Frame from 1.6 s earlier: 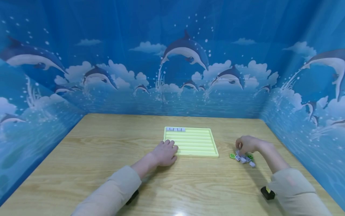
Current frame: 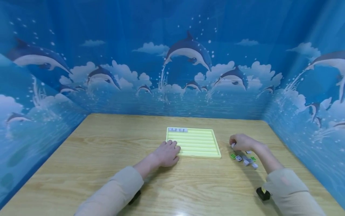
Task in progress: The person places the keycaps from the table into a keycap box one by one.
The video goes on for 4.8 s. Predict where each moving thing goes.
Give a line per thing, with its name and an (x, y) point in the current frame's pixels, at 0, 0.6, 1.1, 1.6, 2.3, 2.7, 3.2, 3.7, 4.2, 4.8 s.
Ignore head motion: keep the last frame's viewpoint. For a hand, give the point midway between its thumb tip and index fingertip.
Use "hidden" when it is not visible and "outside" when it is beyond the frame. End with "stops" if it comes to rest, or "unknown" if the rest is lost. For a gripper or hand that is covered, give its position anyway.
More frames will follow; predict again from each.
white keycap: (233, 145) (222, 138) (216, 135) (207, 134) (201, 130) (198, 128) (192, 128) (189, 129) stops
right hand: (231, 147) (220, 138) (213, 136) (204, 134) (200, 132) (196, 131) (191, 129) (189, 130) stops

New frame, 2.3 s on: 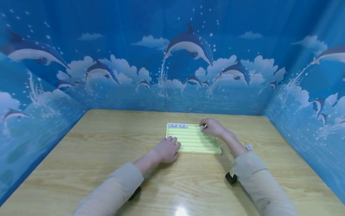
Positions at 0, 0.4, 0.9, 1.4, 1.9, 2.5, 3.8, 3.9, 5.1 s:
white keycap: (202, 127) (198, 125) (193, 125) (190, 126) stops
right hand: (200, 129) (197, 127) (192, 126) (189, 127) (190, 127) (189, 128) (200, 127) (201, 127) (229, 143)

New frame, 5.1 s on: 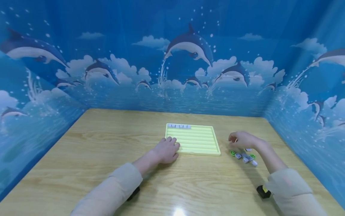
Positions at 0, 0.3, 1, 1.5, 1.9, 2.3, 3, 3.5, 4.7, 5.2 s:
white keycap: (238, 156) (238, 156) (236, 155) (235, 151) (234, 142) (226, 134) (214, 128) (210, 127) (195, 125) (193, 126)
right hand: (228, 144) (232, 151) (234, 157) (234, 153) (232, 144) (224, 134) (211, 128) (207, 129) (193, 125) (192, 127)

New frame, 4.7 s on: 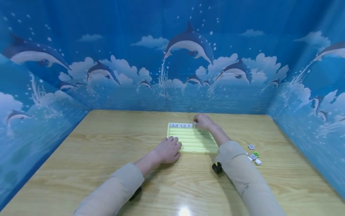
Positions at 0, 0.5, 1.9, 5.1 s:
right hand: (195, 124) (194, 126) (202, 125) (237, 139)

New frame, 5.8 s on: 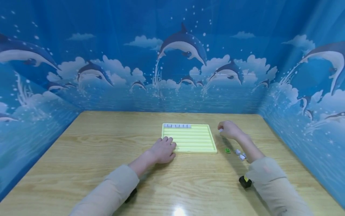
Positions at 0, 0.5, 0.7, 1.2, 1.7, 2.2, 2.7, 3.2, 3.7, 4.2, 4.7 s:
white keycap: (220, 130) (214, 126) (211, 125) (201, 124) (195, 124) (193, 126) stops
right hand: (220, 130) (213, 126) (209, 126) (200, 124) (194, 125) (193, 127) (192, 128) (193, 127) (193, 128) (193, 127) (199, 126)

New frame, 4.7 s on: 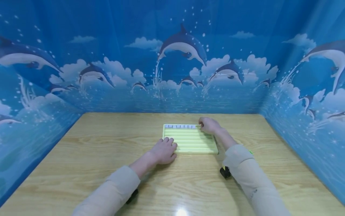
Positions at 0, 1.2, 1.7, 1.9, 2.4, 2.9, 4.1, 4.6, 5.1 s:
green keycap: (229, 151) (229, 151) (227, 150) (227, 149) (225, 144) (224, 142) (213, 130) (208, 126) (204, 125)
right hand: (199, 127) (226, 146) (228, 152) (228, 151) (226, 147) (224, 143) (211, 132) (206, 127) (203, 126)

